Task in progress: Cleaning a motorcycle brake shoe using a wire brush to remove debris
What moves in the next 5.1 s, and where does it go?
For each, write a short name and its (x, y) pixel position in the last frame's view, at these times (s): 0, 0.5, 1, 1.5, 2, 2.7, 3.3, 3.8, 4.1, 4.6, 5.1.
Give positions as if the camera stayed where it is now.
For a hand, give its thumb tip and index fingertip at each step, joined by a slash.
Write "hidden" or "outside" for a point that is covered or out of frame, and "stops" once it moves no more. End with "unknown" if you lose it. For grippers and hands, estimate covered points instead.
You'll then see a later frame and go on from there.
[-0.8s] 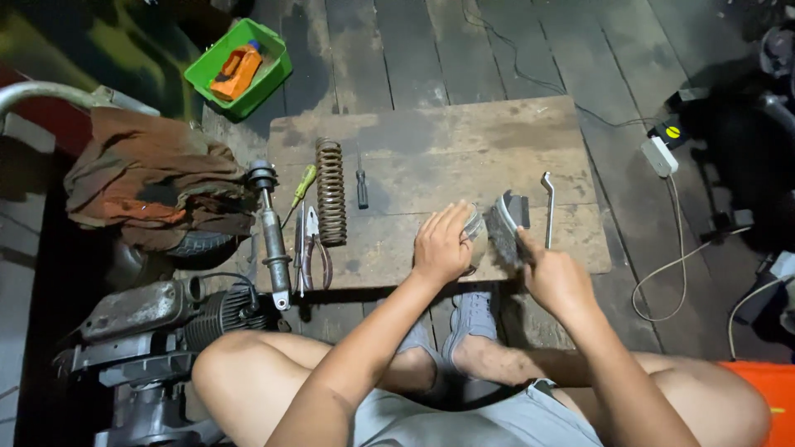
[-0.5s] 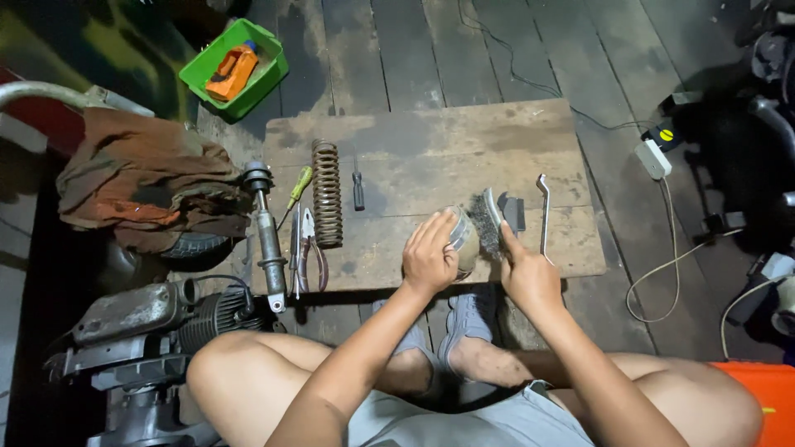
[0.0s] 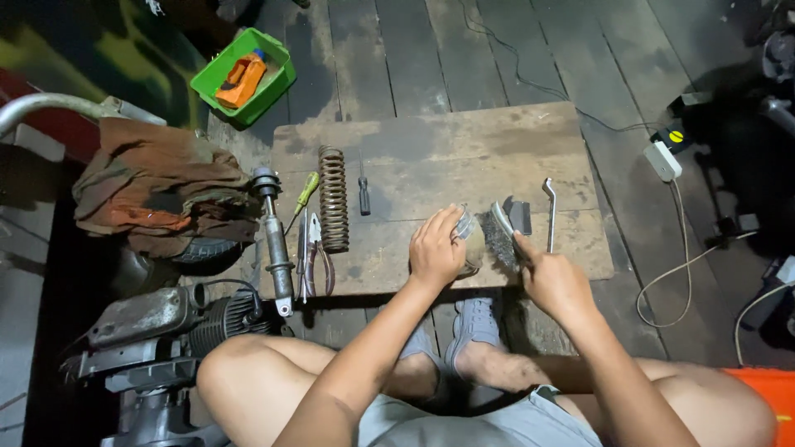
wire brush with red handle: (503, 232) (511, 231) (502, 224) (497, 220) (491, 221) (489, 229) (504, 225) (483, 222) (488, 223) (489, 228) (492, 230)
curved motorcycle brake shoe: (467, 241) (474, 239) (477, 243) (471, 242) (461, 248) (455, 247) (456, 241) (453, 250) stops
left hand: (456, 237)/(462, 210) (467, 242)/(473, 215) (470, 246)/(476, 218) (462, 240)/(471, 214) (451, 241)/(463, 210) (441, 243)/(456, 213) (443, 235)/(441, 205) (440, 250)/(450, 217) stops
right hand: (529, 271)/(516, 239) (538, 263)/(528, 239) (536, 245)/(521, 224) (522, 242)/(507, 214) (508, 248)/(502, 218) (505, 258)/(500, 228) (510, 272)/(518, 235) (503, 272)/(499, 235) (505, 267)/(505, 231) (523, 263)/(511, 236) (526, 257)/(515, 242)

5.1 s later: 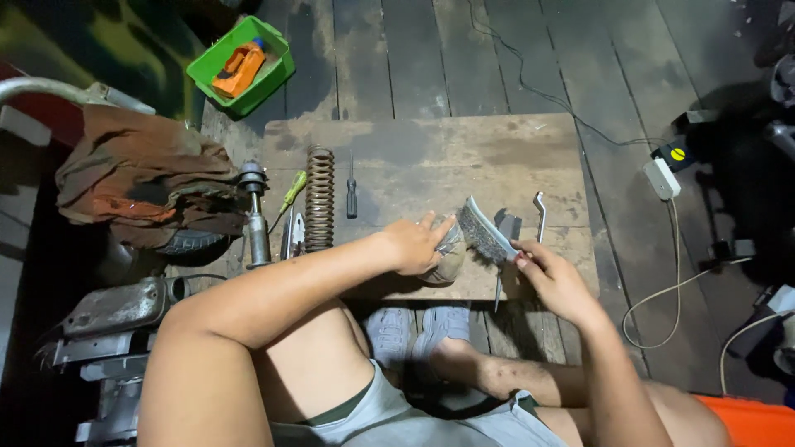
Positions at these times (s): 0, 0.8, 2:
right hand: (520, 264)/(510, 247) (498, 264)/(498, 245) (513, 267)/(506, 251)

